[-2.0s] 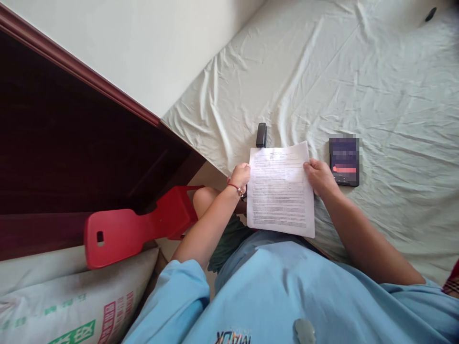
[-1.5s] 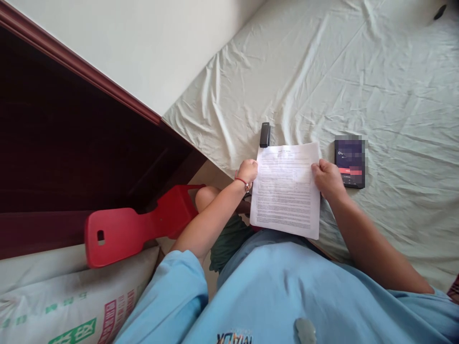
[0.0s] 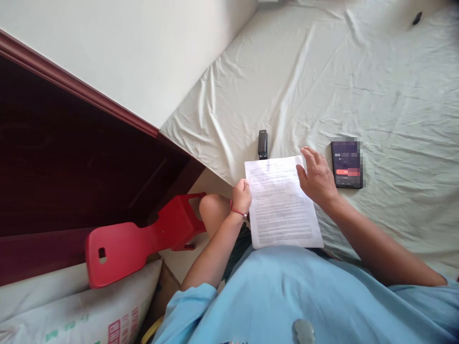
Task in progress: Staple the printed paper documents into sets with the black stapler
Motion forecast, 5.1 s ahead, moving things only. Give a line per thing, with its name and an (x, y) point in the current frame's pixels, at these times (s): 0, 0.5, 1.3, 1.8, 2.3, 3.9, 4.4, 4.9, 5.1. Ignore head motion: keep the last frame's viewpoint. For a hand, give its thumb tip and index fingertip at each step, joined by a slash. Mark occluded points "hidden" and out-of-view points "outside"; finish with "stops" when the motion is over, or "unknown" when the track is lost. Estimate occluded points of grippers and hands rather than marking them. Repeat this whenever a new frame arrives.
stack of printed white papers: (280, 203) (273, 202) (275, 196) (278, 191) (281, 186) stops
left hand: (247, 181)/(250, 188) (238, 184)/(240, 191) (239, 184)/(241, 193) (240, 184)/(243, 185) (251, 189)/(257, 192) stops
right hand: (298, 165)/(298, 149) (300, 175)/(303, 165) (295, 176)/(297, 183) (298, 173)/(296, 179) (304, 170)/(304, 179) stops

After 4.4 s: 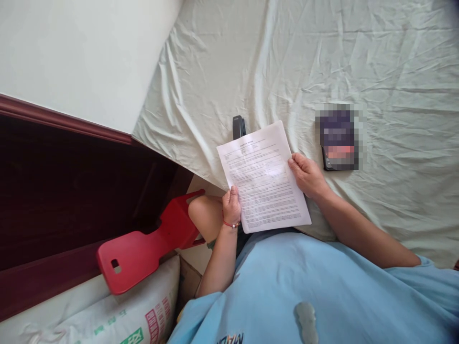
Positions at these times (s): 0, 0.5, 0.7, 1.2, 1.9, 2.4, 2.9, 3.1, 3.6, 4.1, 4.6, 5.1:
stack of printed white papers: (264, 178) (264, 178) (264, 178) (264, 178) (264, 178) (264, 178) (264, 178) (264, 178) (267, 169) (269, 183) (269, 181) (268, 176)
right hand: (287, 159)/(291, 169) (287, 159)/(292, 169) (287, 159)/(290, 169) (287, 160)/(291, 169) (287, 159)/(290, 169) (287, 159)/(289, 169) (287, 159)/(289, 169) (287, 159)/(289, 169) (293, 155)/(295, 165) (291, 159)/(298, 165) (295, 156)/(299, 162) (296, 158)/(297, 159)

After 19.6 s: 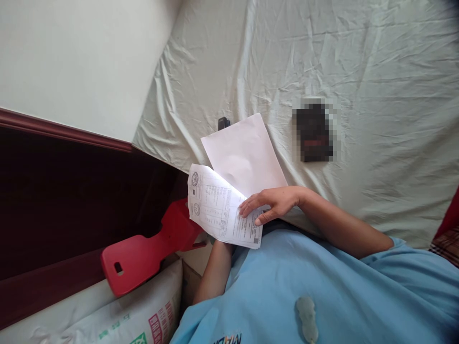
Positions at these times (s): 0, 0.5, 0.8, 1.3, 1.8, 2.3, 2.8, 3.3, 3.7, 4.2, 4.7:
stack of printed white papers: (237, 182) (215, 191) (201, 198) (174, 210) (226, 181) (238, 192) (245, 189) (246, 192) (251, 193) stops
right hand: (258, 227)/(242, 223) (261, 221)/(245, 213) (256, 211)/(244, 207) (255, 164)/(249, 168) (260, 163)/(254, 170) (258, 168)/(256, 178) (259, 161)/(255, 165) (260, 158)/(257, 163) (262, 155)/(260, 163) (267, 150)/(276, 164) (269, 150)/(274, 162)

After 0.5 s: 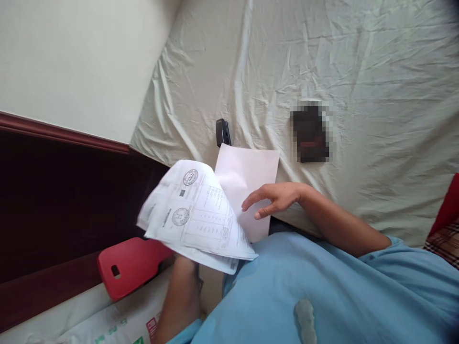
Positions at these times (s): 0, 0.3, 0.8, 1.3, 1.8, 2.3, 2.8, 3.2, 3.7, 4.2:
stack of printed white papers: (214, 193) (199, 199) (172, 211) (224, 182) (236, 193) (243, 190) (245, 193) (249, 194) stops
right hand: (259, 222)/(243, 214) (254, 212)/(242, 208) (253, 166)/(247, 170) (257, 164)/(252, 171) (256, 170)/(254, 179) (257, 163)/(253, 166) (258, 160)/(255, 165) (259, 157)/(258, 164) (264, 152)/(274, 166) (267, 151)/(272, 163)

